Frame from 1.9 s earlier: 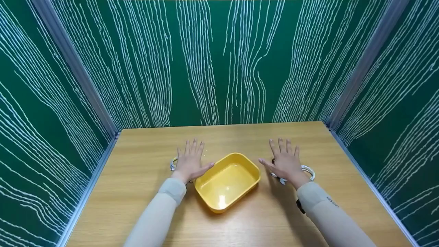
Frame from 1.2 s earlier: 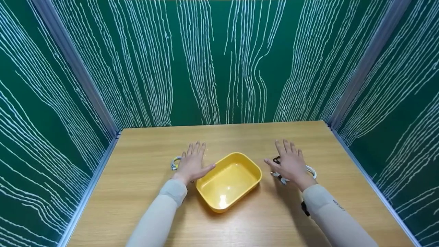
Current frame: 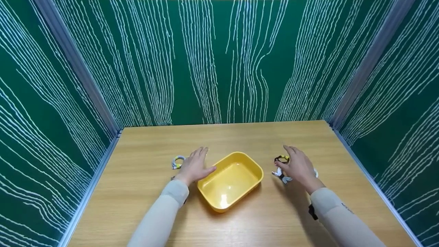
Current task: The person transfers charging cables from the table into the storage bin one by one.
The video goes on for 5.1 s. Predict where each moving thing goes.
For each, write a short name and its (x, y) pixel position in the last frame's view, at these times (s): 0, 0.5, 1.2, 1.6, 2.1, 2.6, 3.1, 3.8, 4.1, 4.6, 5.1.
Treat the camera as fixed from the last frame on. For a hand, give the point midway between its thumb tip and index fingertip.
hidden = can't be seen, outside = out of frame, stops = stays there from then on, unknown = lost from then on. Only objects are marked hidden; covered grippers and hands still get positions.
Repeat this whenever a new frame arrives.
left hand: (221, 156) (222, 158) (222, 161) (222, 162) (222, 164) (222, 164) (223, 165) (222, 168) stops
right hand: (289, 153) (290, 158) (290, 165) (290, 168) (290, 172) (289, 173) stops

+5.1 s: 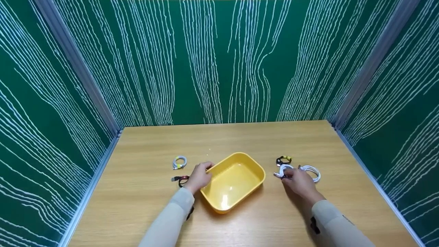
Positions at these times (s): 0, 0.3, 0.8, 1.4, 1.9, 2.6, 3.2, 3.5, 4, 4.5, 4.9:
coiled white charging cable with black tie: (287, 173) (285, 171) (283, 167) (283, 164) (282, 163) (279, 161) (275, 161) (274, 161) (272, 162) (270, 163) (267, 163)
right hand: (291, 177) (291, 177) (287, 173) (287, 171) (287, 168) (285, 166) (281, 167) (280, 166) (277, 166) (276, 168) (274, 168)

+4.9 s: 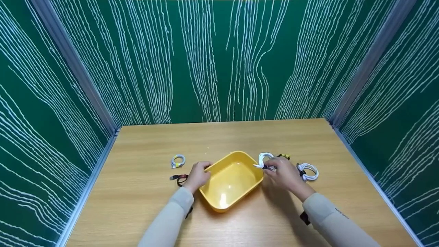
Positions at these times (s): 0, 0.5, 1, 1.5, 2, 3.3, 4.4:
coiled white charging cable with black tie: (266, 161) (261, 163) (257, 165) (253, 167) (251, 169) (241, 174) (234, 178)
right hand: (272, 166) (267, 169) (264, 171) (262, 173) (259, 174) (250, 180) (243, 185)

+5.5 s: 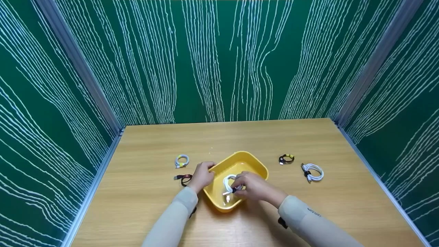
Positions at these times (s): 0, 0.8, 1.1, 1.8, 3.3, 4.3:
coiled white charging cable with black tie: (232, 184) (228, 187) (227, 189) (226, 191) (226, 195) (226, 196)
right hand: (242, 190) (238, 194) (237, 195) (236, 197) (236, 201) (236, 192)

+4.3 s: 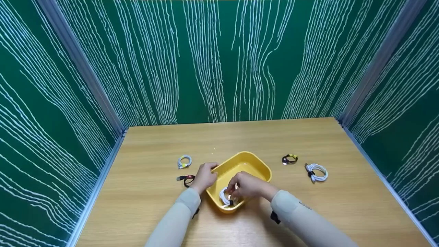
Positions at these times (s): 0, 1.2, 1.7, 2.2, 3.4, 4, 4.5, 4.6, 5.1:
right hand: (239, 193) (239, 181) (242, 178) (247, 175) (258, 167) (265, 165) (269, 163) (271, 162) (275, 161)

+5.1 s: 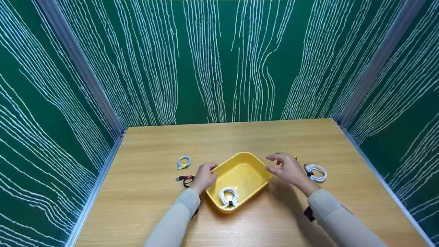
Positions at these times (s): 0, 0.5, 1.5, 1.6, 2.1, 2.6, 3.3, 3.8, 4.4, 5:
right hand: (274, 162) (281, 162) (289, 163) (290, 163) (296, 163) (302, 165) (308, 165) (314, 165) (320, 166) (324, 167)

